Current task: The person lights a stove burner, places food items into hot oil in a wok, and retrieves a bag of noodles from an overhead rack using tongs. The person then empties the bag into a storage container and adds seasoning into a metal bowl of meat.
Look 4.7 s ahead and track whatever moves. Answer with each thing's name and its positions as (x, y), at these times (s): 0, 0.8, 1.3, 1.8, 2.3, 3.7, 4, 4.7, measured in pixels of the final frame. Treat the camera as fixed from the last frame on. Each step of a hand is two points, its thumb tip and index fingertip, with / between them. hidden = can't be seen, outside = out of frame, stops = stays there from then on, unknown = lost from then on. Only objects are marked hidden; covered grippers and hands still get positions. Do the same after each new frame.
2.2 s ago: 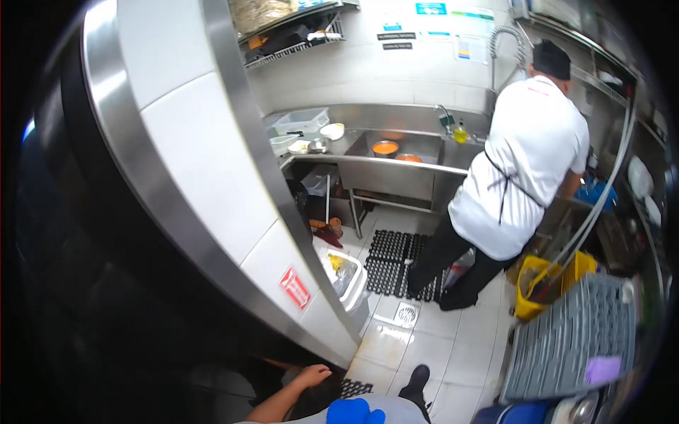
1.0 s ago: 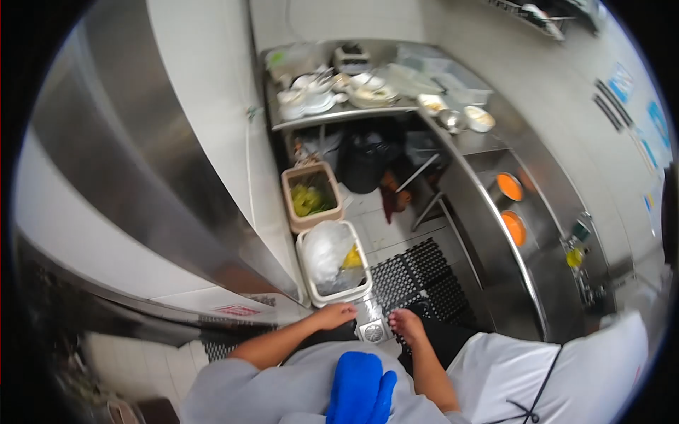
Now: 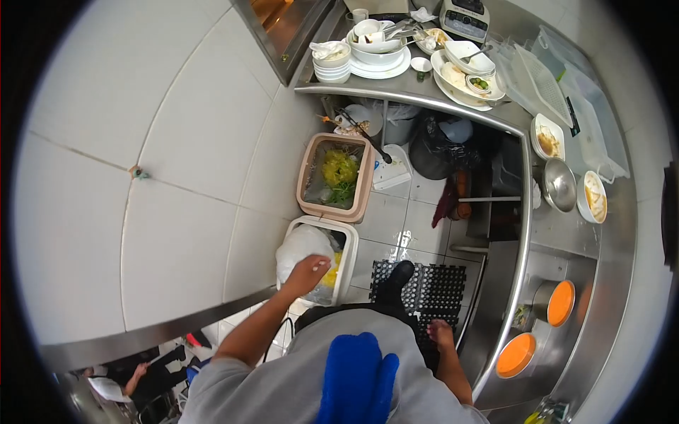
left hand: (326, 265)/(325, 261) (354, 131)/(351, 127) unknown
right hand: (434, 323)/(432, 323) (473, 270)/(467, 273) unknown

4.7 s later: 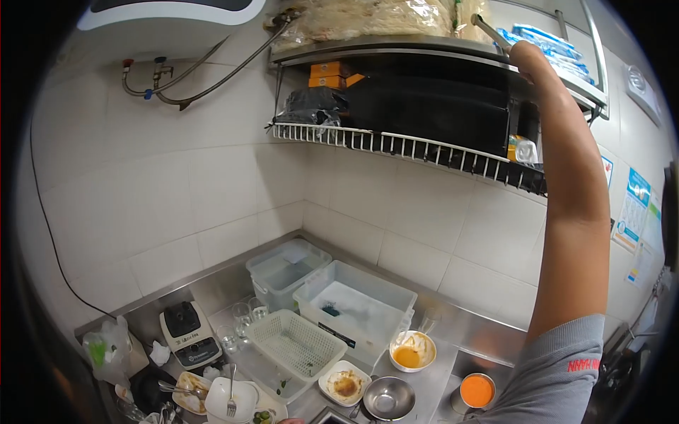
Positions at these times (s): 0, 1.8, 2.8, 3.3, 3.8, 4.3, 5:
long metal tongs: (495, 36) (403, 339) outside outside outside hidden hidden
clear plastic bag of noodles: (472, 19) (350, 186) hidden hidden hidden hidden hidden
left hand: outside/(297, 423) (300, 327)/(181, 165) unknown
right hand: (509, 50)/(518, 67) (447, 380)/(435, 389) outside outside outside unknown

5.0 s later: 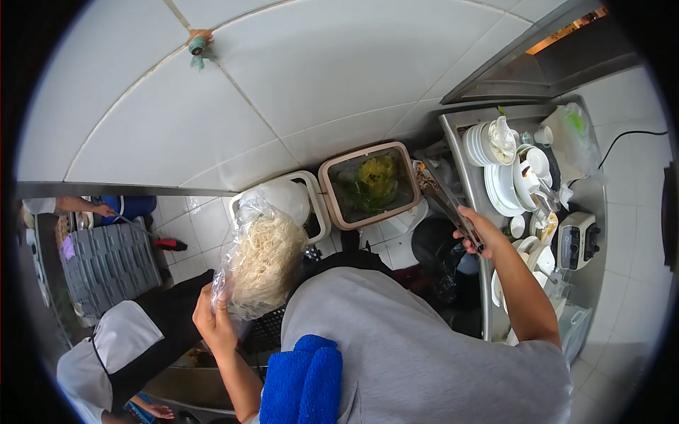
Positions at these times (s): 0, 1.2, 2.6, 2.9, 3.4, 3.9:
long metal tongs: (449, 208) (430, 138) hidden hidden hidden hidden
clear plastic bag of noodles: (260, 260) (278, 270) (186, 281) (150, 288) (109, 226) (121, 166)
left hand: (223, 291)/(223, 284) (233, 299)/(238, 294) (162, 298)/(159, 288) (125, 286)/(125, 278) (100, 215)/(98, 208) (102, 196)/(105, 192)
right hand: (462, 207)/(458, 224) (439, 136)/(425, 152) (210, 253)/(206, 224) (177, 282)/(164, 255) (123, 220)/(117, 220) (125, 164)/(125, 164)

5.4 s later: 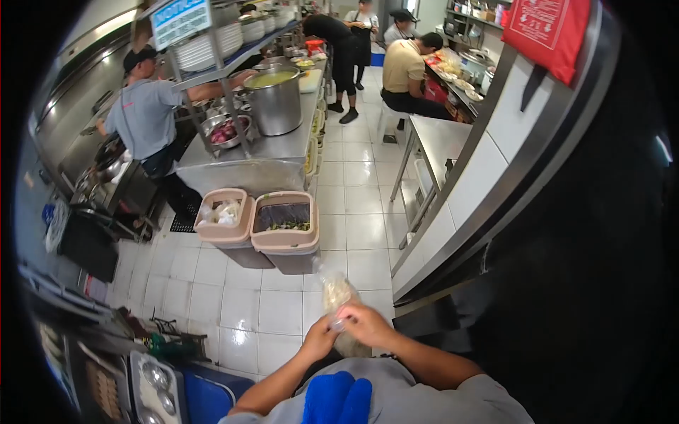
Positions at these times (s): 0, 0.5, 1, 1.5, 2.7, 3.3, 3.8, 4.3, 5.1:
clear plastic bag of noodles: (343, 310) (386, 167) (365, 101) (389, 79) (391, 74) (394, 75) (386, 81) (373, 73) (364, 49)
left hand: (342, 330)/(342, 322) (379, 175)/(382, 172) (370, 106)/(371, 101) (381, 82)/(383, 84) (387, 73)/(387, 75) (389, 79)/(388, 81) (381, 77)/(380, 80) (372, 70)/(370, 73) (363, 48)/(362, 49)
right hand: (343, 322)/(342, 319) (399, 169)/(403, 161) (371, 99)/(369, 102) (396, 77)/(393, 77) (393, 72)/(392, 73) (402, 68)/(400, 69) (402, 51)/(399, 52) (387, 44)/(384, 44) (366, 49)/(364, 49)

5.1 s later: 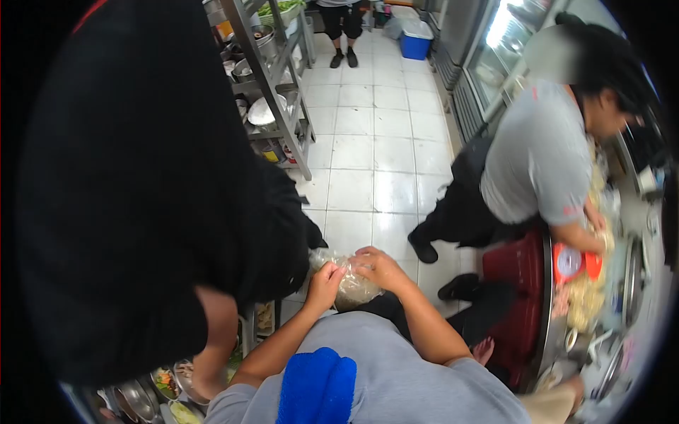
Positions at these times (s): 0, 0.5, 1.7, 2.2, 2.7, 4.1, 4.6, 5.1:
clear plastic bag of noodles: (348, 279) (359, 140) (388, 3) outside outside outside outside outside
left hand: (344, 269)/(338, 276) (342, 140)/(343, 147) outside/(385, 1) outside outside outside outside outside
right hand: (358, 269)/(354, 261) (361, 138)/(351, 132) outside outside outside outside outside outside

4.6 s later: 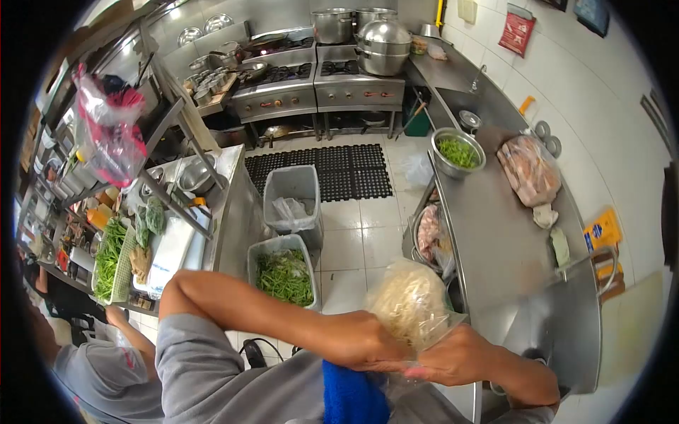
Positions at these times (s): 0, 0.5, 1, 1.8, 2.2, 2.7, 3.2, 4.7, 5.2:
clear plastic bag of noodles: (410, 307) (360, 164) (351, 75) (304, 52) (283, 58) (276, 46) (263, 55) (210, 162) (213, 184)
left hand: (398, 373)/(387, 362) (362, 127)/(354, 136) (335, 60)/(333, 58) (298, 45)/(297, 46) (282, 54)/(278, 51) (281, 41)/(278, 45) (258, 50)/(259, 53) (204, 178)/(206, 177) (212, 195)/(214, 197)
right hand: (411, 376)/(441, 368) (401, 161)/(398, 169) (345, 73)/(339, 80) (313, 50)/(304, 49) (285, 54)/(285, 55) (280, 42)/(283, 40) (258, 49)/(260, 53) (209, 151)/(217, 154) (208, 174)/(214, 178)

